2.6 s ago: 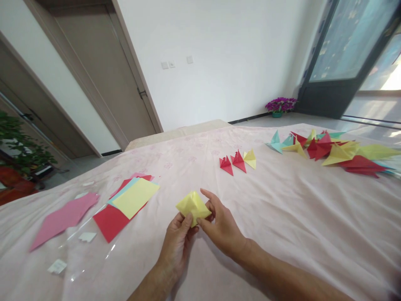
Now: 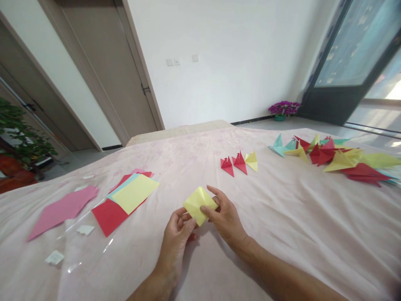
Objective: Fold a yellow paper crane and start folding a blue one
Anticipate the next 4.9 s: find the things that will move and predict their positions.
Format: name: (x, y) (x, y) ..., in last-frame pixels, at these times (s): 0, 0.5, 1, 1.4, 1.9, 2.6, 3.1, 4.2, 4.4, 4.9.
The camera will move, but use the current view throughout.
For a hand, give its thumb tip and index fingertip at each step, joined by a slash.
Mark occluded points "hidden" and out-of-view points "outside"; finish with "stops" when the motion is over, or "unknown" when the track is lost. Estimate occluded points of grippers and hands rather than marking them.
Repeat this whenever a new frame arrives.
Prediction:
partly folded yellow paper: (200, 205) (197, 207) (197, 207) (196, 206) (191, 207) (192, 206) (192, 211) (192, 213) (193, 211) (190, 206)
left hand: (196, 216)/(191, 208) (191, 216)/(184, 214) (189, 218)/(181, 214) (193, 217)/(192, 214) (190, 212)/(191, 204) (187, 213)/(188, 201) (190, 217)/(195, 212) (192, 218)/(193, 211) (191, 218)/(191, 208) (186, 217)/(185, 209)
right hand: (204, 207)/(207, 188) (202, 213)/(202, 194) (203, 213)/(204, 196) (201, 215)/(204, 195) (203, 225)/(200, 201) (204, 217)/(205, 216) (204, 212)/(201, 216) (204, 215)/(202, 220) (203, 215)/(202, 220) (202, 216)/(199, 210)

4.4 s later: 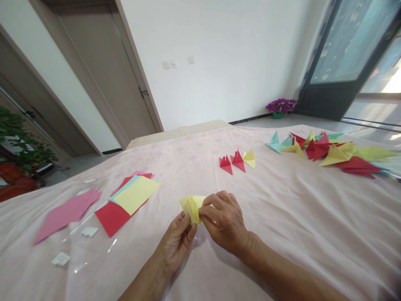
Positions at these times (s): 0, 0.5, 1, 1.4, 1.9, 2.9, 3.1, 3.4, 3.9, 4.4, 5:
partly folded yellow paper: (193, 208) (190, 204) (188, 202) (188, 203) (188, 202) (182, 222) (182, 224) (181, 225) (182, 229) stops
left hand: (191, 216)/(191, 206) (186, 214)/(185, 207) (189, 215)/(186, 204) (191, 216)/(187, 207) (194, 217)/(188, 211) (181, 205)/(186, 200) (182, 204)/(185, 207) (182, 202)/(186, 210) (185, 207)/(189, 209) (183, 204)/(187, 207) (182, 204)/(188, 209)
right hand: (202, 211)/(201, 216) (201, 212)/(197, 206) (197, 218)/(193, 210) (201, 212)/(196, 203) (200, 215)/(195, 211) (195, 223)/(190, 224) (195, 223)/(189, 224) (194, 225)/(190, 228) (193, 224)/(190, 229) (193, 221)/(189, 226) (196, 217)/(191, 219)

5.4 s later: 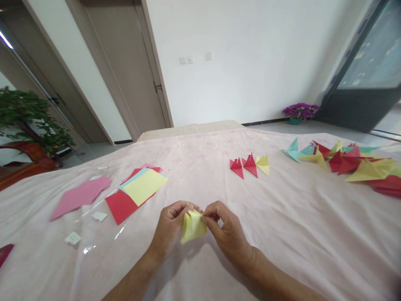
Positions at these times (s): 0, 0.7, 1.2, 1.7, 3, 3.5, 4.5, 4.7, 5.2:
partly folded yellow paper: (193, 226) (196, 222) (193, 223) (202, 204) (199, 202) (199, 206) (199, 216) (198, 214) (202, 212)
left hand: (192, 205)/(197, 212) (198, 215)/(197, 215) (187, 213)/(190, 217) (197, 217)/(195, 208) (196, 208)/(201, 205) (193, 208)/(198, 212) (193, 210)/(194, 213) (193, 209)/(194, 213) (198, 213)/(199, 209)
right hand: (206, 217)/(205, 220) (206, 219)/(206, 212) (204, 223)/(204, 228) (215, 207)/(216, 213) (218, 210)/(216, 205) (215, 217)/(209, 208) (210, 224)/(206, 219) (209, 227)/(205, 221) (211, 212)/(212, 217)

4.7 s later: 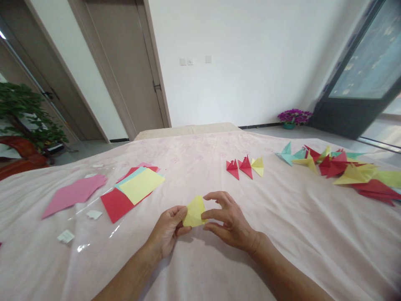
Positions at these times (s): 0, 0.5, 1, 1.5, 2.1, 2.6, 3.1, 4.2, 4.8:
left hand: (190, 208)/(191, 211) (194, 211)/(196, 208) (200, 214)/(199, 210) (196, 211)/(194, 206) (201, 217)/(199, 210) (201, 217)/(201, 212) (203, 217)/(201, 210) (207, 221)/(206, 215) (206, 219)/(204, 213)
right hand: (205, 225)/(202, 220) (207, 211)/(208, 215) (206, 211)/(210, 212) (205, 217)/(202, 213) (204, 216)/(199, 213) (205, 216)/(200, 212) (206, 213)/(202, 213) (208, 211)/(209, 213) (210, 206)/(208, 206)

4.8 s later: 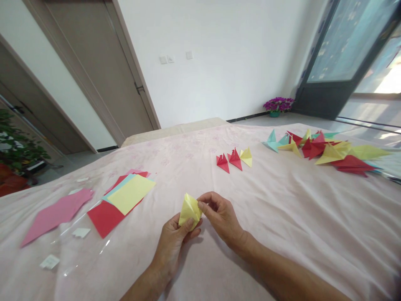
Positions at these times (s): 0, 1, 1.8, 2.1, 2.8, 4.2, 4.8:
left hand: (196, 218)/(196, 212) (193, 216)/(192, 213) (196, 217)/(196, 213) (198, 218)/(198, 216) (198, 217)/(198, 211) (184, 209)/(187, 209) (183, 211)/(175, 209)
right hand: (200, 204)/(198, 205) (194, 214)/(195, 215) (197, 210)/(196, 203) (197, 213)/(196, 205) (198, 212)/(197, 212) (194, 218)/(196, 208) (194, 211)/(197, 213)

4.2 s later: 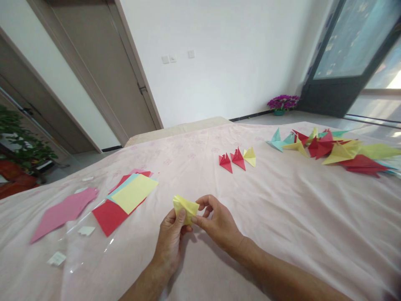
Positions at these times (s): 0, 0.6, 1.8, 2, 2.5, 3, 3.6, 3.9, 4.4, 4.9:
left hand: (186, 209)/(189, 209) (185, 212)/(177, 209) (187, 210)/(192, 204) (186, 210)/(191, 205) (189, 214)/(193, 209) (192, 215)/(197, 211) (190, 213)/(192, 208) (190, 214)/(190, 209) (191, 214)/(188, 207) (193, 216)/(193, 209)
right hand: (196, 219)/(198, 208) (196, 212)/(199, 214) (199, 217)/(194, 201) (200, 216)/(196, 202) (202, 208)/(202, 215) (203, 205)/(201, 208) (200, 212)/(195, 209) (200, 215)/(193, 212) (201, 217)/(193, 217) (198, 217)/(196, 219)

